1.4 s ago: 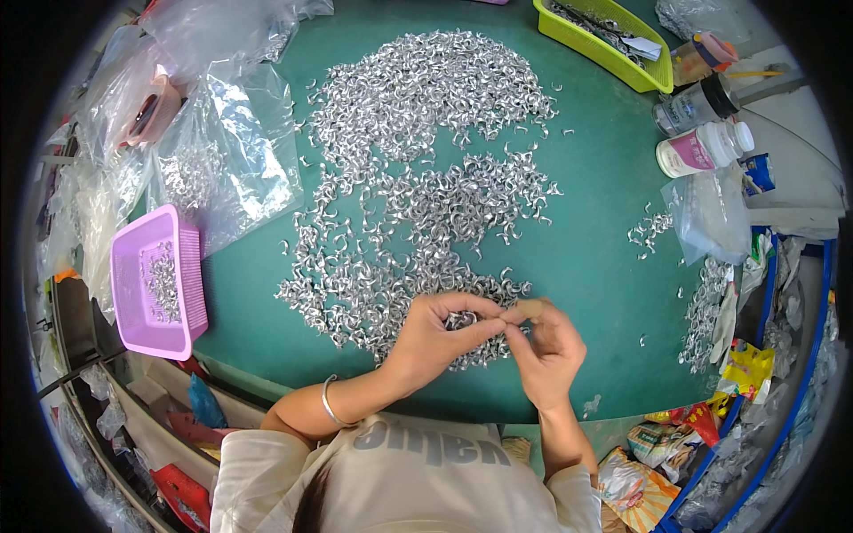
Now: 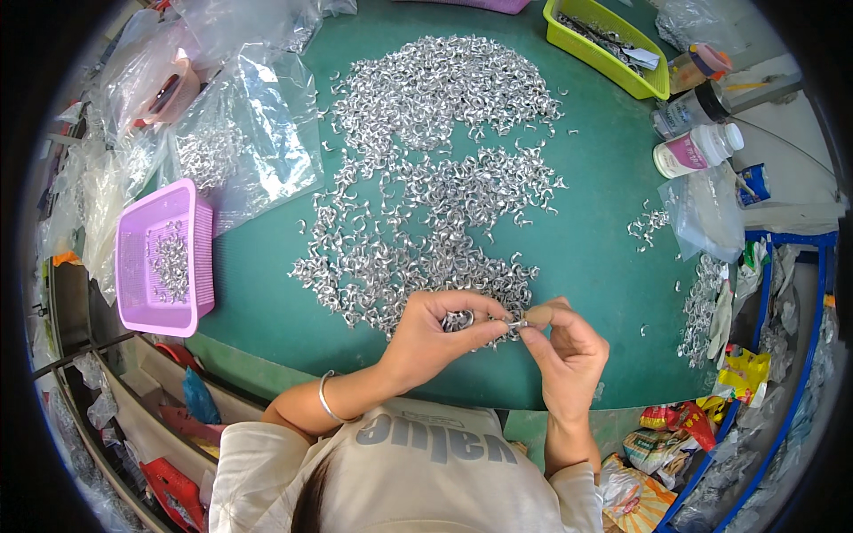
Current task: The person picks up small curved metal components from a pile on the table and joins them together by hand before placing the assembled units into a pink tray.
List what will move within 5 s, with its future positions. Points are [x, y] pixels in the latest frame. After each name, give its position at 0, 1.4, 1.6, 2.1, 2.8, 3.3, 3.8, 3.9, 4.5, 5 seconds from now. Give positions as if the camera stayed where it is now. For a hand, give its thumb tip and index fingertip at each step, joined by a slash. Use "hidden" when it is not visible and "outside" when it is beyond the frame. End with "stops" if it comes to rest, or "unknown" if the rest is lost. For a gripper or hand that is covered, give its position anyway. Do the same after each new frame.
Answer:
handful of curved metal components: [457, 320] [447, 300] [448, 298] [425, 286] [432, 280] [443, 290] [441, 299] [387, 283] [197, 280] hidden
small curved metal component: hidden hidden hidden hidden [510, 200] [496, 285] [496, 293] [443, 267] hidden hidden
left hand: [498, 326]/[502, 317] [479, 300]/[483, 289] [478, 298]/[483, 286] [456, 282]/[461, 273] [468, 279]/[470, 264] [484, 291]/[486, 276] [476, 298]/[479, 287] [416, 272]/[420, 262] [207, 248]/[218, 241] [363, 170]/[386, 184]
right hand: [517, 334]/[528, 319] [548, 210]/[572, 176] [500, 205]/[521, 161] [493, 302]/[488, 283] [517, 208]/[516, 202] [499, 296]/[506, 278] [503, 298]/[509, 280] [508, 284]/[513, 265] [488, 218]/[493, 188] [467, 73]/[486, 44]

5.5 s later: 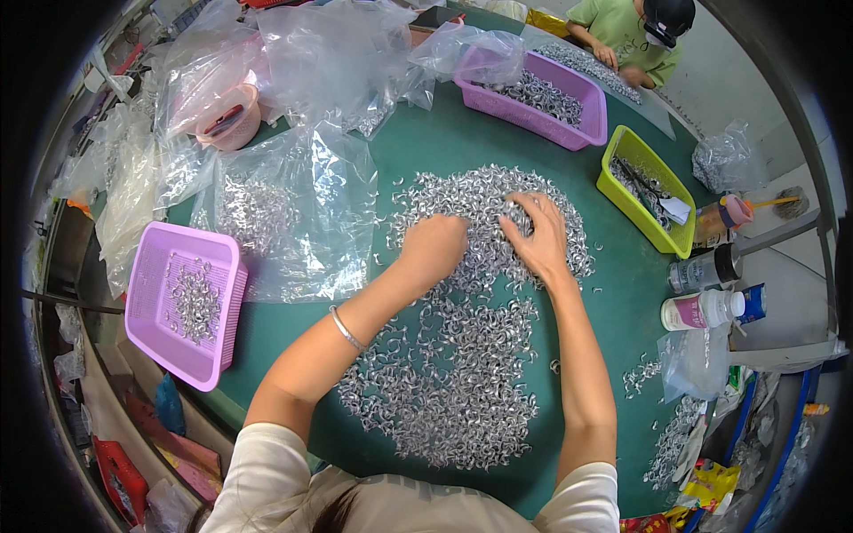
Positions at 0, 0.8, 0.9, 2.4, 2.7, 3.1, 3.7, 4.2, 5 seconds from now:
left hand: [460, 234]/[463, 232] [475, 306]/[495, 281] [472, 313]/[493, 288] [417, 350]/[444, 331] [393, 371]/[423, 356] [403, 357]/[438, 325] [399, 392]/[439, 367] [381, 389]/[413, 363] [402, 392]/[419, 375]
right hand: [502, 222]/[512, 200] [542, 327]/[549, 314] [517, 328]/[527, 303] [421, 450]/[410, 403] [501, 378]/[501, 368] [451, 406]/[455, 363] [505, 362]/[504, 340] [515, 363]/[516, 354] [509, 339]/[508, 334]

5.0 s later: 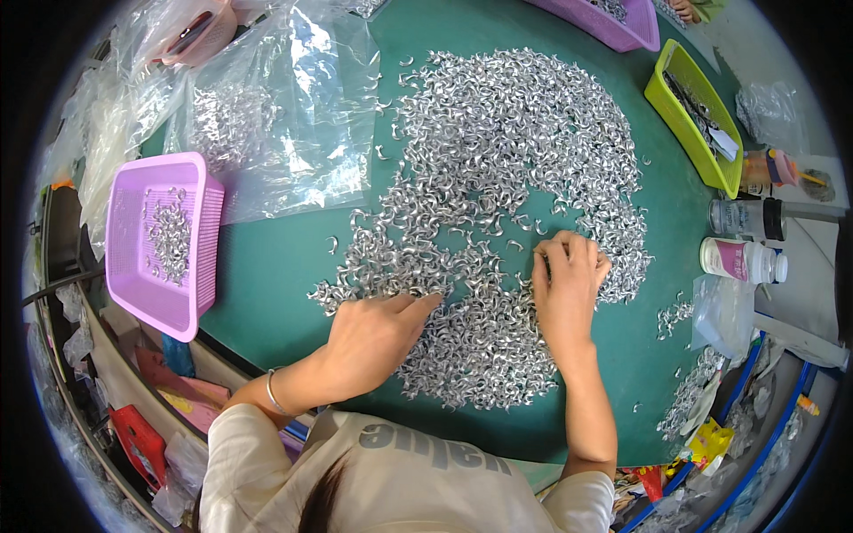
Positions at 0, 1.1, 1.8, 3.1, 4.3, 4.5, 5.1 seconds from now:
left hand: [415, 320]/[436, 298] [426, 331]/[442, 317] [439, 340]/[446, 320] [336, 245]/[332, 229] outside outside [384, 391]/[408, 393]
right hand: [545, 257]/[545, 251] [628, 330]/[637, 322] [469, 261]/[475, 258] [440, 339]/[443, 320] [441, 330]/[433, 312] [459, 302]/[456, 282] [549, 349]/[553, 344]

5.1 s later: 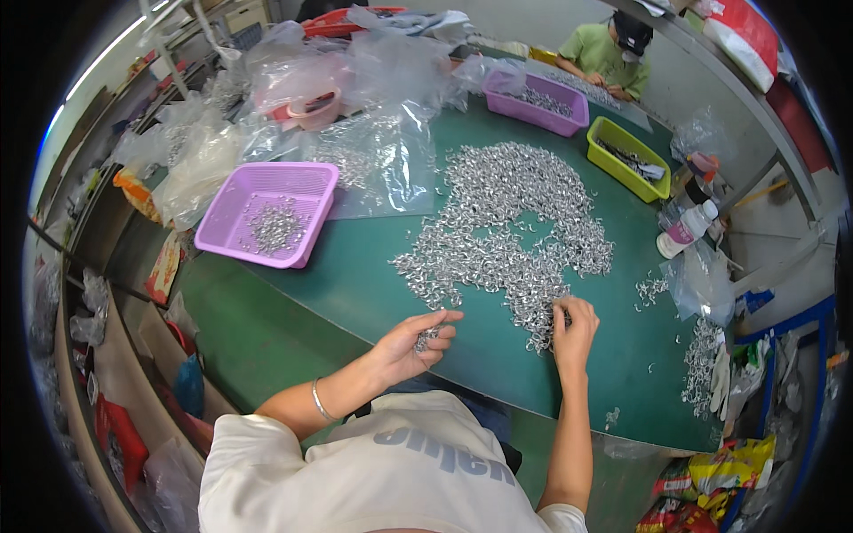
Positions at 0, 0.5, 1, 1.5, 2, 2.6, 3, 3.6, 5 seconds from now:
handful of curved metal components: [426, 338] [443, 352] [446, 326] [463, 340] [464, 337] [463, 340] [461, 344] [458, 349] [456, 337]
small curved metal component: hidden hidden [502, 308] [498, 327] [497, 328] [498, 331] [497, 334] stops
left hand: [441, 309]/[458, 316] [452, 325]/[460, 339] [468, 326]/[475, 328] [490, 345]/[486, 326] [493, 337]/[490, 328] [490, 338]/[490, 322] [491, 344]/[491, 327] [488, 349]/[491, 332] [486, 341]/[486, 335]
right hand: [555, 311]/[557, 305] [485, 308]/[489, 292] [502, 307]/[502, 306] [504, 327]/[497, 310] [502, 332]/[507, 311] [503, 332]/[506, 316] [500, 334]/[504, 321] stops

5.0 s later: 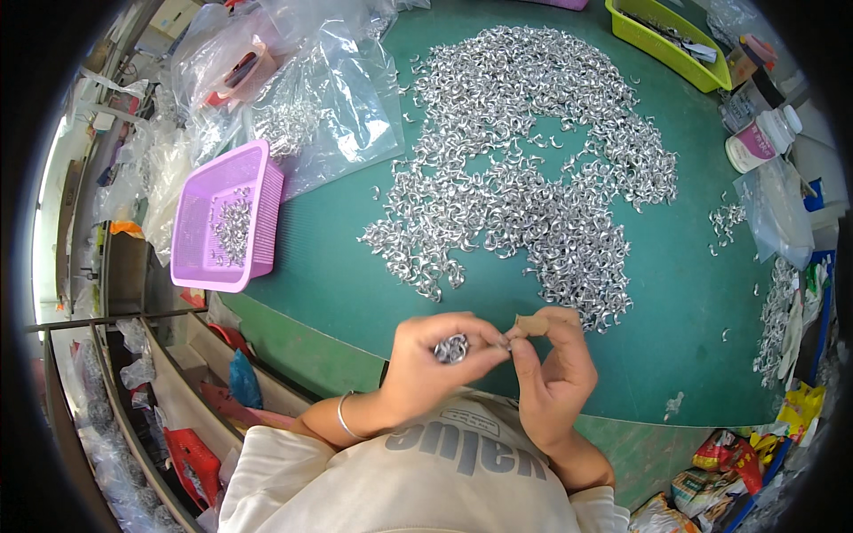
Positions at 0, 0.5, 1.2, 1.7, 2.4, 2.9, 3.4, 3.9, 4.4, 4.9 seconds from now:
handful of curved metal components: [452, 348] [472, 323] [471, 341] [463, 347] [453, 363] [446, 373] [437, 370] [436, 367] [422, 367] [502, 360]
small curved metal component: hidden hidden [547, 310] [523, 336] [520, 357] [516, 361] [506, 362] [502, 360] [492, 354] [592, 348]
left hand: [497, 346]/[497, 338] [500, 319]/[501, 332] [511, 344]/[510, 328] [504, 348]/[507, 328] [497, 369]/[501, 351] [491, 377]/[496, 356] [483, 376]/[489, 361] [483, 374]/[487, 360] [475, 368]/[480, 356] [557, 372]/[570, 350]
right hand: [510, 342]/[525, 323] [575, 286]/[585, 269] [545, 319]/[551, 301] [529, 340]/[535, 332] [527, 365]/[526, 369] [519, 372]/[519, 370] [512, 377]/[510, 371] [509, 378]/[507, 368] [506, 369]/[503, 363] [593, 338]/[590, 344]

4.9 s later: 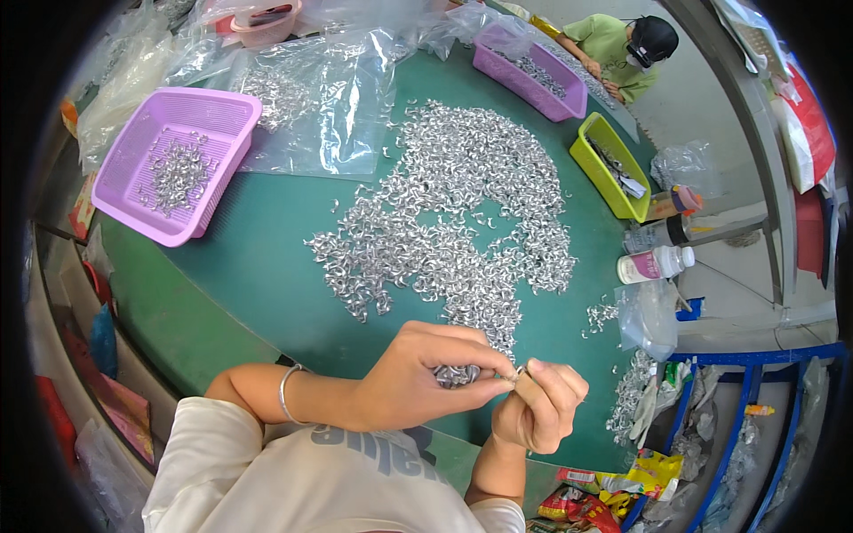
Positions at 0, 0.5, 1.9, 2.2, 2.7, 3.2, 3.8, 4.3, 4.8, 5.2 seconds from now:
handful of curved metal components: [456, 374] [453, 384] [446, 386] [452, 381] [161, 185] [391, 352] [396, 356] [405, 362] [402, 358] [417, 350]
small curved metal component: [517, 374] [518, 386] [513, 390] [518, 383] [179, 149] hidden hidden hidden hidden hidden
small curved metal component: hidden hidden hidden hidden hidden hidden hidden hidden [481, 328] [464, 357]
left hand: [495, 386]/[509, 371] [496, 396]/[513, 383] [488, 397]/[503, 388] [496, 396]/[508, 382] [186, 163]/[184, 155] [428, 366]/[432, 352] [434, 367]/[440, 360] [427, 350]/[430, 361] [422, 331]/[431, 356] [449, 361]/[451, 358]
right hand: [510, 370]/[513, 372] [516, 377]/[520, 382] [512, 382]/[518, 385] [518, 378]/[520, 380] [494, 357]/[507, 352] [440, 365]/[449, 359] [443, 368]/[449, 365] [476, 344]/[491, 327] [479, 337]/[489, 329] [456, 362]/[473, 353]

